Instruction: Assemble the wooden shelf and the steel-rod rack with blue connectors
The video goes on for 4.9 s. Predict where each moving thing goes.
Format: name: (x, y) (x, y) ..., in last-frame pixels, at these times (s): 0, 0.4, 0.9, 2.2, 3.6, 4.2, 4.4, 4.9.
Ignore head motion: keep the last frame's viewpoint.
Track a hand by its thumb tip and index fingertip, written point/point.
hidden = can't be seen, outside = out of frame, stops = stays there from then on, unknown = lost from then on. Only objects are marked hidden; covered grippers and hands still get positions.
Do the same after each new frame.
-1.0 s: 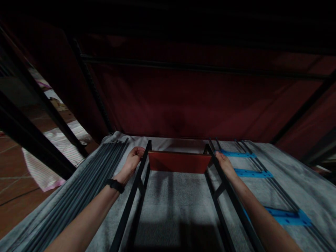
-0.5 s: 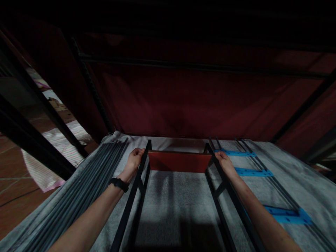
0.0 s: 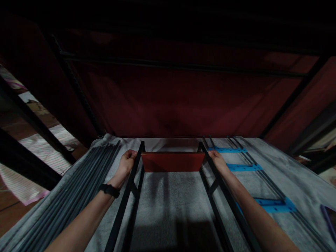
wooden shelf with black metal frame: (173, 200) (173, 199) (172, 199) (175, 216) (197, 239) outside outside outside
left hand: (139, 153)/(137, 155) (139, 154)/(138, 155) (139, 153)/(138, 154) (140, 149)/(139, 149) (75, 204)/(83, 205) (71, 228)/(89, 209) (66, 235)/(89, 209) outside/(64, 215)
right hand: (208, 151)/(208, 155) (208, 151)/(207, 154) (208, 150)/(205, 154) (213, 150)/(212, 152) outside/(297, 185) outside/(300, 187) outside/(301, 188) outside/(323, 201)

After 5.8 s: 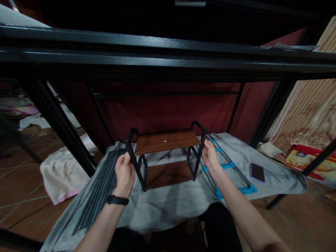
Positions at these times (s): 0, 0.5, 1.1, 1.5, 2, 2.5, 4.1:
left hand: (130, 154)/(129, 157) (130, 153)/(130, 154) (130, 151)/(132, 156) (130, 152)/(132, 155) (129, 155)/(131, 154) (134, 149)/(130, 143) (132, 136)/(136, 137)
right hand: (204, 142)/(206, 145) (205, 141)/(206, 143) (206, 140)/(206, 143) (206, 141)/(206, 143) (206, 142)/(206, 143) (204, 140)/(205, 137) (204, 126)/(202, 127)

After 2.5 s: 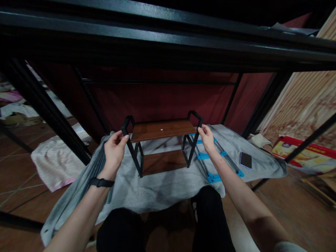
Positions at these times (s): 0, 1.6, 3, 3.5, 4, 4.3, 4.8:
wooden shelf with black metal frame: (163, 143) (162, 143) outside (275, 210) (255, 205) (255, 204) (257, 211)
left hand: (128, 136)/(125, 131) (126, 124)/(130, 125) (322, 172)/(316, 177) (259, 202)/(256, 204) unknown
right hand: (198, 128)/(199, 126) (199, 115)/(197, 116) outside unknown

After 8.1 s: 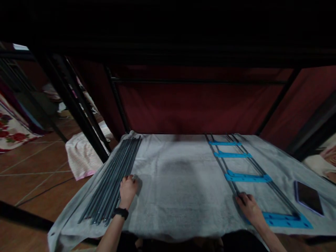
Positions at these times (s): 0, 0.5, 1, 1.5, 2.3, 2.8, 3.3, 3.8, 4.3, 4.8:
rack side frame with blue connectors: (247, 176) (245, 175) (241, 171) (222, 161) (181, 176) (178, 177) (178, 177) (180, 176) stops
gray steel rod: hidden hidden hidden hidden (132, 161) (181, 149) (222, 149) (245, 131) (236, 125) (237, 123)
left hand: (135, 180)/(135, 177) (127, 178)/(126, 177) (125, 177)/(126, 178) (126, 175)/(126, 177) (129, 170)/(125, 171) (167, 174)/(167, 177) (163, 173)/(165, 174) (166, 177)/(167, 178) stops
right hand: (237, 201)/(236, 198) (234, 199)/(233, 195) (241, 186)/(241, 188) (218, 179)/(218, 174) (162, 196)/(160, 192) (172, 175)/(174, 174) (215, 148)/(215, 157) (215, 148)/(218, 158) (209, 147)/(211, 156) (207, 150)/(209, 157)

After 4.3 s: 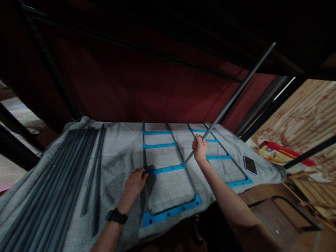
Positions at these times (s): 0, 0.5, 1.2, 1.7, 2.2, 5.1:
gray steel rod: (225, 112) (227, 110) (221, 108) (222, 108) (218, 105) (210, 117)
gray steel rod: (93, 170) (93, 170) (93, 170) (93, 170) (93, 170) (188, 87)
right hand: (197, 135)/(198, 143) (195, 137)/(197, 145) (192, 138)/(195, 145) (193, 138)/(198, 144) (191, 140)/(196, 145) (175, 112)/(174, 115)

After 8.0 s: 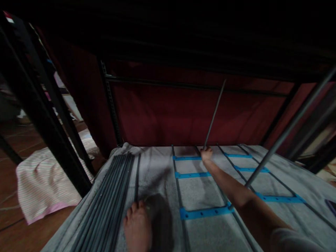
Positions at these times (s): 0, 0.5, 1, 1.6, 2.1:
gray steel rod: (136, 200) (130, 191) (132, 203) (137, 209) (139, 209)
left hand: (141, 210)/(142, 205) (125, 216)/(127, 211) (119, 225)/(123, 219) (138, 219)/(130, 213) (182, 223)/(179, 222)
right hand: (201, 149)/(202, 146) (253, 236)/(242, 228) (279, 247)/(265, 238) (267, 248)/(257, 236) (255, 242)/(245, 232)

